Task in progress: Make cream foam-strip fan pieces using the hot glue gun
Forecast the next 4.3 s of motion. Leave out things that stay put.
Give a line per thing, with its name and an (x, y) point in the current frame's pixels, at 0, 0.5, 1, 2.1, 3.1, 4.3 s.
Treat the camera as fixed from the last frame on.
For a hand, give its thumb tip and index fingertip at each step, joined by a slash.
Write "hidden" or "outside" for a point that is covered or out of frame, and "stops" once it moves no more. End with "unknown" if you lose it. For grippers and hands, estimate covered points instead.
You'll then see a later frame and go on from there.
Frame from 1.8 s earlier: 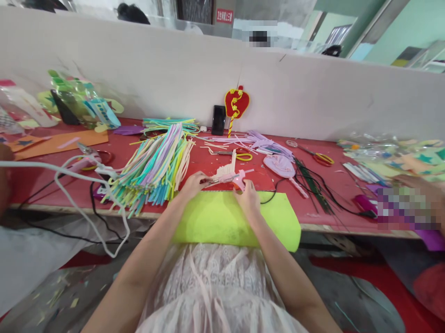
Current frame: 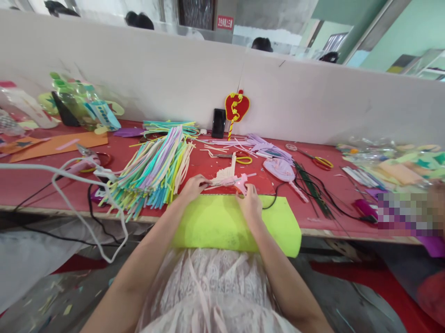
pink hot glue gun: (241, 183) (246, 184) (248, 182) (279, 183) stops
right hand: (240, 193)/(244, 186) (242, 191)/(249, 187) (244, 189)/(251, 186) (248, 180)/(246, 180) (223, 191)/(220, 183) (222, 192)/(219, 185)

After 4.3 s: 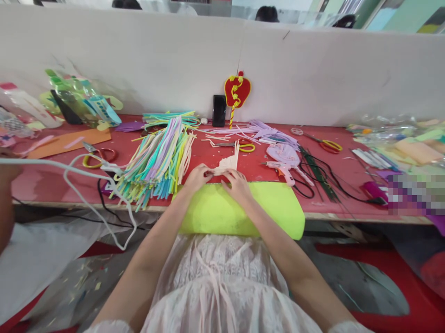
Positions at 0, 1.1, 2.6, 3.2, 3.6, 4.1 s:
left hand: (212, 176)/(214, 174) (212, 176)/(214, 174) (212, 176)/(212, 169) (218, 160)/(217, 161) stops
right hand: (224, 181)/(221, 174) (224, 181)/(222, 174) (233, 162)/(234, 162) (236, 160)/(235, 157) (231, 162)/(231, 162) (230, 163)/(229, 162)

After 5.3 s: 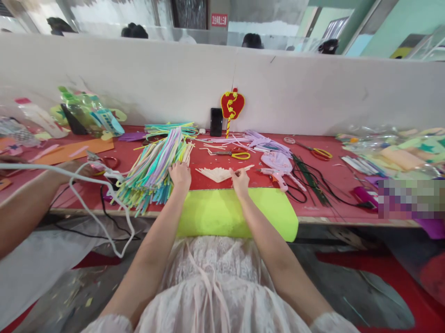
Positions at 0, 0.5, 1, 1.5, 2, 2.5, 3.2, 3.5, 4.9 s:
single cream strip: hidden (185, 155) (221, 151) (242, 166) (234, 166) (230, 168) (226, 171) (225, 173) (223, 178)
left hand: (188, 167)/(188, 167) (183, 168)/(183, 169) (207, 165)/(207, 163) (216, 176)/(218, 176) (207, 168)/(209, 169) (213, 171)/(211, 169) (215, 174)/(212, 171) (216, 176)/(214, 174) (219, 182)/(218, 182)
right hand: (232, 168)/(235, 174) (233, 168)/(233, 174) (236, 166)/(231, 173) (238, 164)/(231, 169) (241, 164)/(236, 168) (234, 166)/(232, 169) (228, 170)/(227, 171) (228, 171)/(227, 172) (221, 180)/(220, 183)

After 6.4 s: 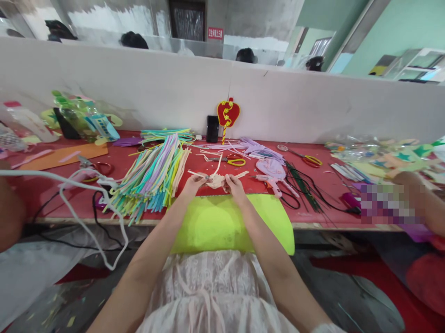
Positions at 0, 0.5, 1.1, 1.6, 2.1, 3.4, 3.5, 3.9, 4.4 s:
cream strip fan piece: (216, 180) (216, 180) (216, 180) (216, 180) (216, 180) (216, 178) (216, 177) (218, 172) (215, 167)
single cream strip: (213, 174) (215, 176) (224, 179) (230, 180) (229, 180) (228, 179) (228, 179) (228, 178) (219, 184)
left hand: (207, 178)/(207, 178) (209, 179)/(208, 179) (214, 187)/(214, 185) (205, 181)/(199, 175) (203, 179)/(195, 174) (204, 174)/(202, 168) (206, 175)/(205, 169) (208, 171)/(207, 166) (203, 168)/(202, 161)

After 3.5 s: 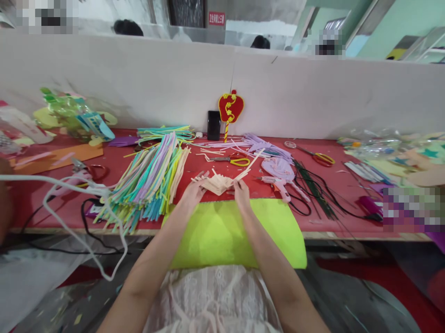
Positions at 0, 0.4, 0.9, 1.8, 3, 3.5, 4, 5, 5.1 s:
cream strip fan piece: (218, 183) (220, 177) (216, 172) (225, 173) stops
single cream strip: (231, 183) (231, 183) (221, 191) (231, 183) stops
left hand: (207, 179)/(206, 172) (208, 175)/(208, 168) (203, 173)/(201, 164) (206, 169)/(213, 172) (215, 180)/(215, 176) stops
right hand: (234, 179)/(233, 184) (236, 177)/(233, 181) (221, 184)/(222, 190) (229, 180)/(228, 181) stops

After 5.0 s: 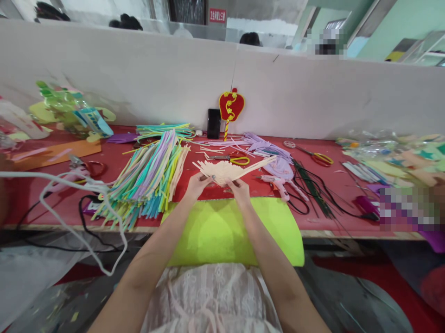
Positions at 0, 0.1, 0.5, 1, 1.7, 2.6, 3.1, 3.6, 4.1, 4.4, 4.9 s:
right hand: (227, 179)/(226, 178) (227, 179)/(226, 178) (226, 180)/(225, 179) (227, 179)/(226, 179) (230, 177)/(227, 177) (237, 175)/(234, 177) (244, 174)/(243, 177) (243, 174)/(241, 176) (224, 182)/(224, 181) stops

